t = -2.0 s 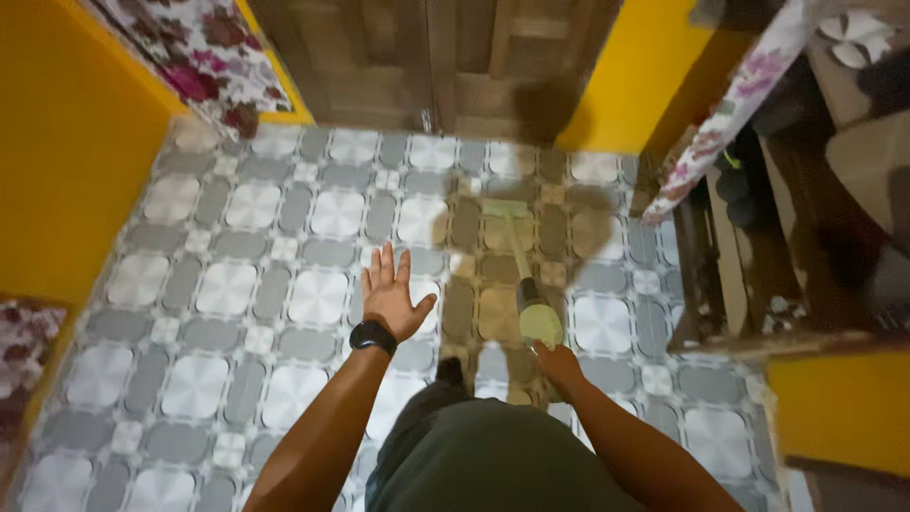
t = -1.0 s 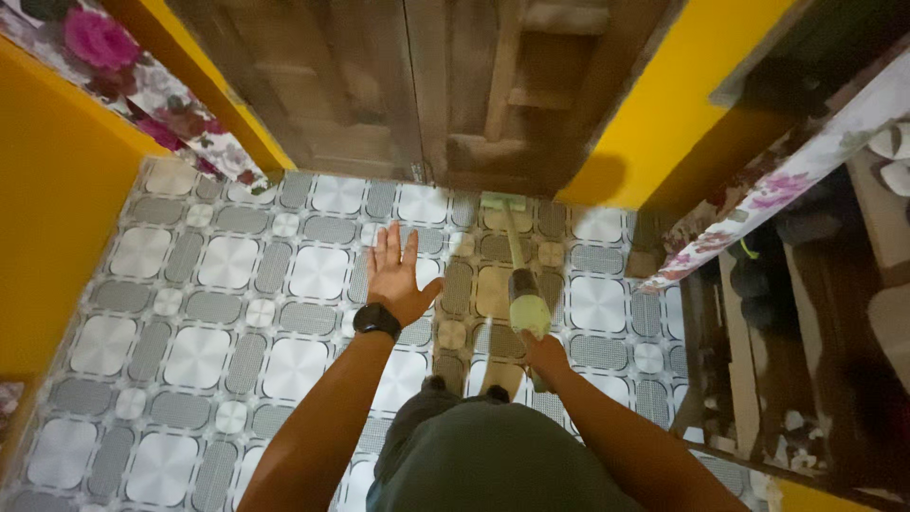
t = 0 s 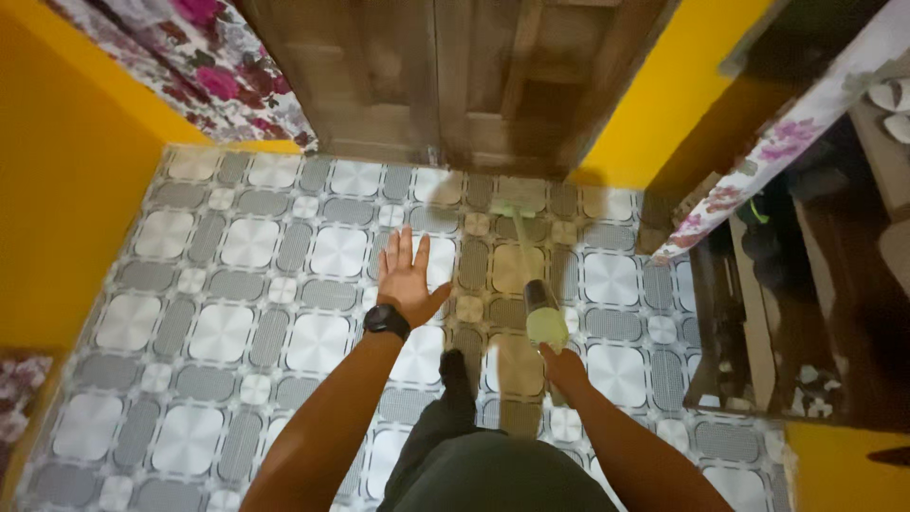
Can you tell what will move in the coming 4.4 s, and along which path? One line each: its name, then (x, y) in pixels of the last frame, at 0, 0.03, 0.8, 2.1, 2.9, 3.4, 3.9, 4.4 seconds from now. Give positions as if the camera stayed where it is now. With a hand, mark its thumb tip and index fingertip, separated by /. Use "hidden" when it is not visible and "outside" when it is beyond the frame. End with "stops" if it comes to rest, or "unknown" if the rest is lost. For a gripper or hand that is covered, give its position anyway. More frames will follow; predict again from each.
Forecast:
mint green stick vacuum cleaner: (537, 293) (537, 299) (519, 449) outside outside outside outside outside
left hand: (447, 286)/(422, 235) (446, 293)/(421, 241) (400, 509)/(370, 444) outside outside outside outside outside
right hand: (540, 342)/(552, 361) (540, 349)/(551, 367) outside outside outside outside outside outside

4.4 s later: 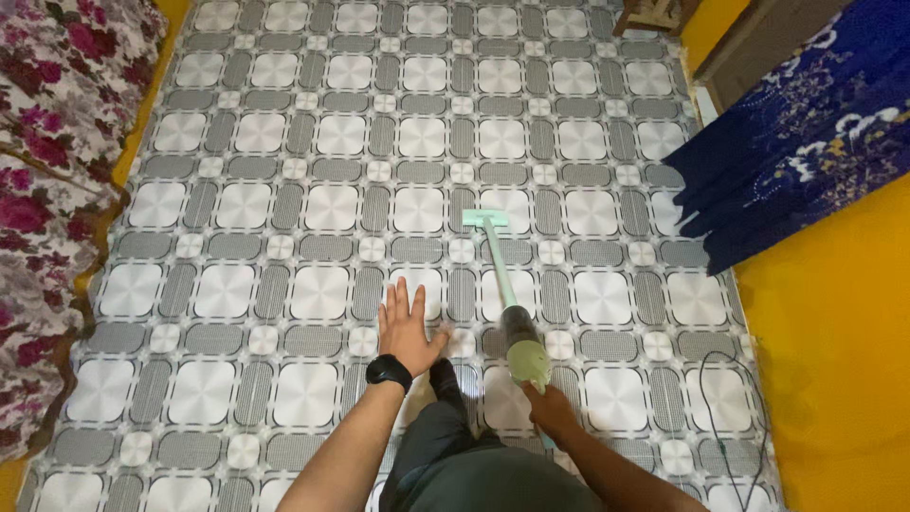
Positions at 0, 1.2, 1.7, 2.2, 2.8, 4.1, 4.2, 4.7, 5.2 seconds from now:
mint green stick vacuum cleaner: (518, 321) (511, 163) (494, 93) (491, 29) outside outside outside outside outside
left hand: (443, 336)/(418, 286) (454, 153)/(430, 116) (437, 77)/(417, 42) outside outside outside outside outside outside
right hand: (524, 381)/(529, 399) (521, 206)/(522, 221) (500, 128)/(502, 144) (495, 60)/(497, 79) outside/(505, 7) outside outside outside outside

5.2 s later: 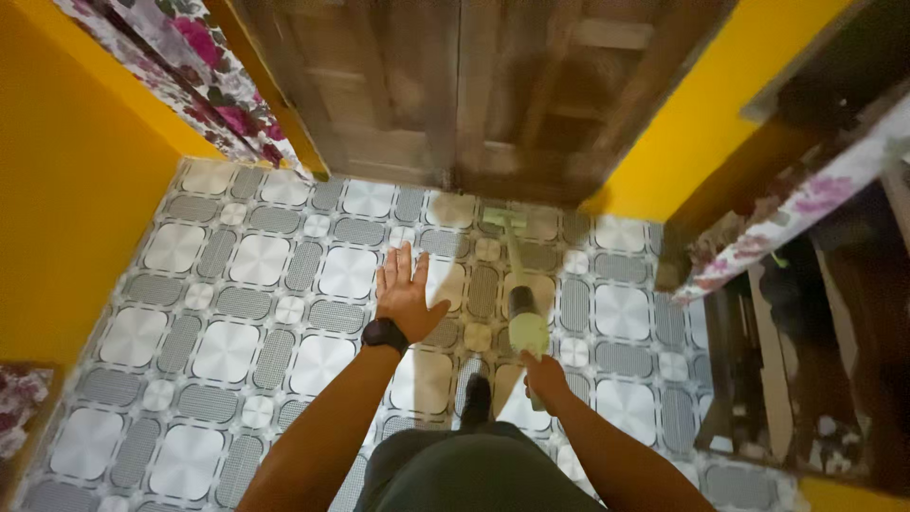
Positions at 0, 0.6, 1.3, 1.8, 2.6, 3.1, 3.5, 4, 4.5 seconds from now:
mint green stick vacuum cleaner: (522, 299) (499, 404) outside outside outside outside outside outside outside
left hand: (445, 303)/(421, 251) (398, 428)/(375, 365) outside outside outside outside outside unknown
right hand: (524, 353)/(525, 364) (502, 473)/(502, 485) outside outside outside outside outside outside outside

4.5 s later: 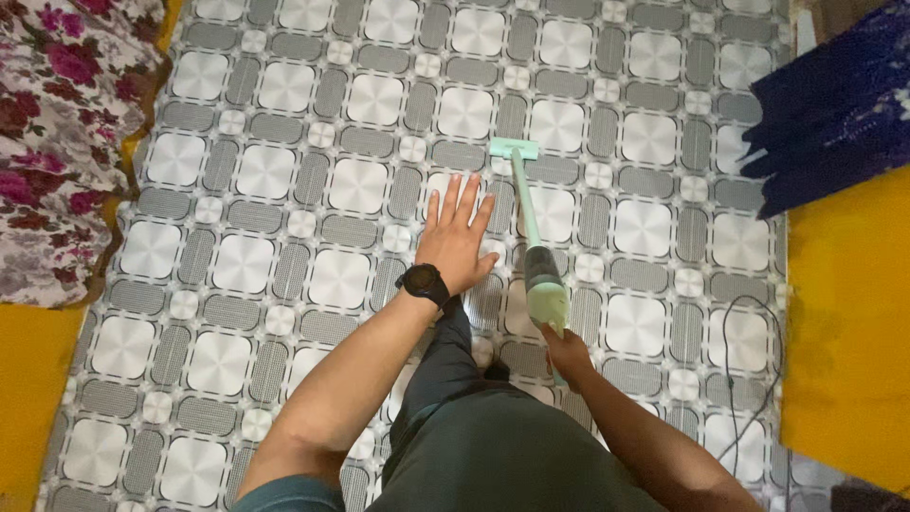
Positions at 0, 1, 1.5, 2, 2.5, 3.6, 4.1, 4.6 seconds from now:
mint green stick vacuum cleaner: (540, 263) (536, 225) (532, 178) (541, 84) outside outside outside outside
left hand: (494, 257)/(489, 195) (471, 208)/(453, 149) (459, 177)/(437, 123) (483, 53)/(459, 5) outside outside outside outside
right hand: (545, 326)/(545, 343) (541, 279)/(544, 303) (538, 228)/(538, 257) (548, 125)/(546, 150) (543, 38)/(540, 63) outside outside outside

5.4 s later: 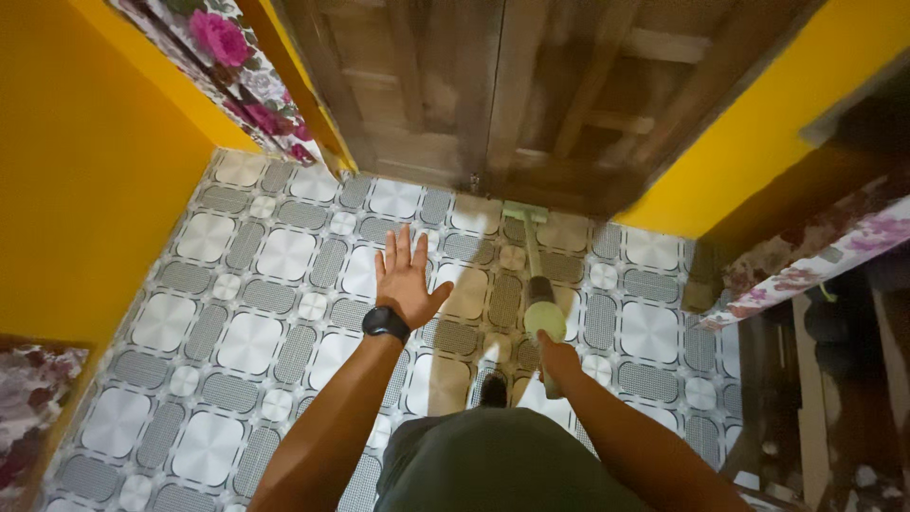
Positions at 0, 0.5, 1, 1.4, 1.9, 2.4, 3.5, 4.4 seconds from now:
mint green stick vacuum cleaner: (540, 289) (530, 300) (511, 421) outside outside outside outside outside
left hand: (449, 288)/(421, 235) (419, 322)/(393, 265) (387, 465)/(363, 396) outside outside outside outside unknown
right hand: (539, 329)/(540, 360) (534, 340)/(533, 363) (511, 480)/(510, 511) outside outside outside outside outside

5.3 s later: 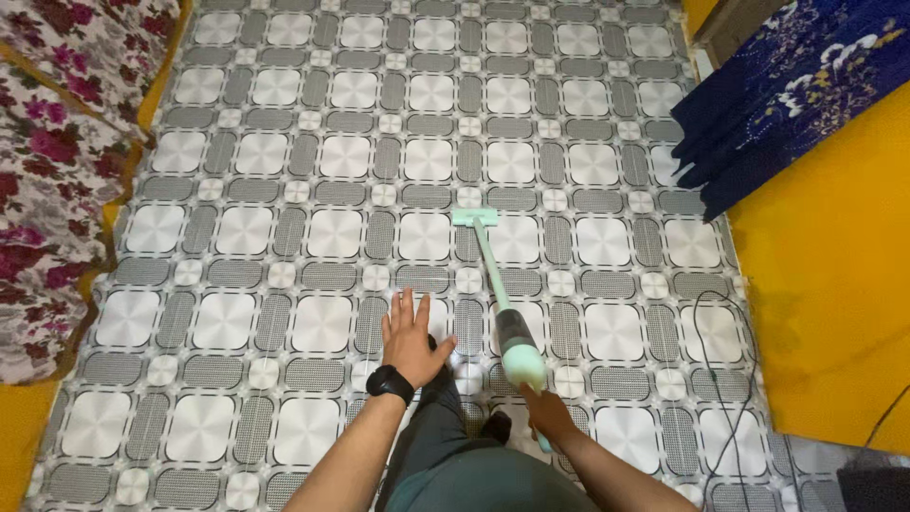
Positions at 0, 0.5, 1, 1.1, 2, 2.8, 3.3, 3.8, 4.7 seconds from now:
mint green stick vacuum cleaner: (512, 326) (520, 298) (527, 261) (524, 257) (525, 334) (525, 269) (535, 304) (549, 344) (552, 286)
left hand: (454, 340)/(423, 295) (453, 335)/(422, 290) (451, 335)/(423, 287) (455, 334)/(427, 287) (482, 347)/(455, 298) (483, 341)/(455, 291) (487, 349)/(462, 299) (492, 359)/(468, 308) (505, 362)/(482, 309)
right hand: (523, 384)/(525, 408) (528, 349)/(534, 372) (535, 301)/(538, 324) (534, 299)/(536, 321) (535, 391)/(536, 416) (532, 313)/(539, 333) (542, 357)/(544, 381) (560, 408)/(557, 429) (561, 331)/(562, 357)

